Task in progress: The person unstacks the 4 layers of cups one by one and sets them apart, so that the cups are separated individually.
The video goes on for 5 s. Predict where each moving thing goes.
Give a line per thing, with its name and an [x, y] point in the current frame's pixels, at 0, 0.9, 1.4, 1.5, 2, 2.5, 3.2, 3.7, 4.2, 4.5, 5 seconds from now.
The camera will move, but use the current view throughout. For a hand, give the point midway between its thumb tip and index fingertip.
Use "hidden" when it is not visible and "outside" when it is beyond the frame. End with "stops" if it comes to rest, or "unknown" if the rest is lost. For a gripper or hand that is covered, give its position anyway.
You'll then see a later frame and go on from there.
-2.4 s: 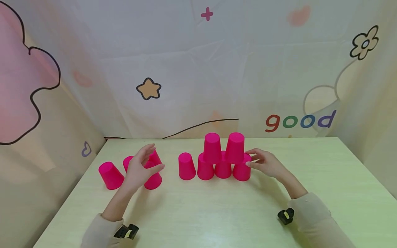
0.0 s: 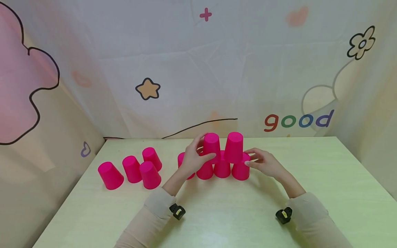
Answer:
pink plastic cup: [212, 147] [206, 148] [195, 149] [193, 149] [178, 148] [163, 148] [143, 151] [132, 156] [125, 168] [126, 175] [129, 182]
left hand: [213, 141] [207, 143] [197, 144] [195, 144] [180, 143] [165, 143] [147, 144] [137, 150] [129, 160] [131, 167] [134, 174]

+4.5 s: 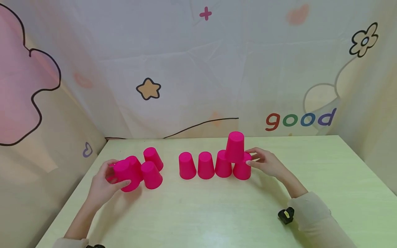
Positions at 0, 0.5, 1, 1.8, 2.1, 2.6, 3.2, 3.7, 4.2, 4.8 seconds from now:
left hand: [133, 167] [136, 174] [131, 167] [142, 155] [153, 151] [178, 146] [206, 141] [221, 139] [231, 136] [237, 138]

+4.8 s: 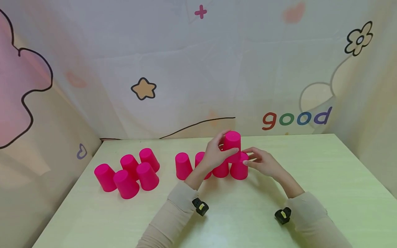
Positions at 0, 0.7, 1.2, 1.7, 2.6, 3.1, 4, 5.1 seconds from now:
pink plastic cup: [232, 147] [227, 147] [221, 150] [212, 154] [184, 155] [162, 153] [125, 158] [89, 176]
left hand: [234, 138] [228, 138] [223, 142] [216, 145] [189, 147] [168, 145] [133, 148] [99, 164]

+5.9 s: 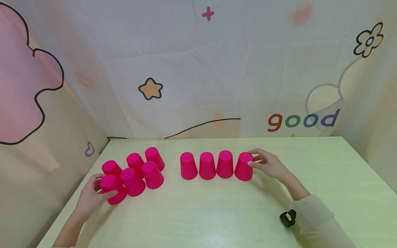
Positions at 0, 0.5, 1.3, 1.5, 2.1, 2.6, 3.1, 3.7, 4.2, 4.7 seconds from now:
left hand: [120, 178] [113, 169] [127, 156] [135, 154] [163, 154] [177, 155] [189, 157] [193, 157] [191, 156] [184, 157]

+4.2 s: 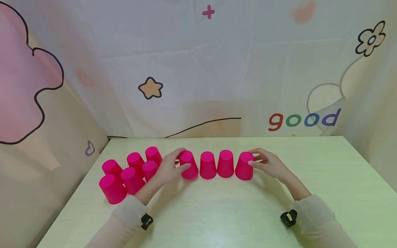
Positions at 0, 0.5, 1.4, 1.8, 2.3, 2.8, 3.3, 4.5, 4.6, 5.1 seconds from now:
pink plastic cup: [189, 165] [183, 167] [165, 176] [153, 181] [140, 187] [132, 194] [128, 198] [126, 202] stops
left hand: [191, 155] [184, 156] [167, 164] [156, 169] [143, 174] [135, 179] [133, 184] [147, 169] [155, 166] [176, 155]

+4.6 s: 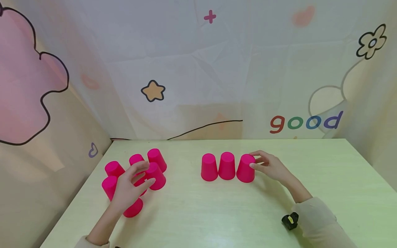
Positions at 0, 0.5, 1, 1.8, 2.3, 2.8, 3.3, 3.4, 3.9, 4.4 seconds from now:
pink plastic cup: [209, 167] [209, 167] [209, 167] [209, 167] [208, 167] [204, 169] [198, 172] [196, 174] [183, 179] [166, 184]
left hand: [157, 167] [178, 156] [193, 153] [209, 157] [211, 159] [207, 161] [201, 165] [198, 166] [185, 169] [169, 173]

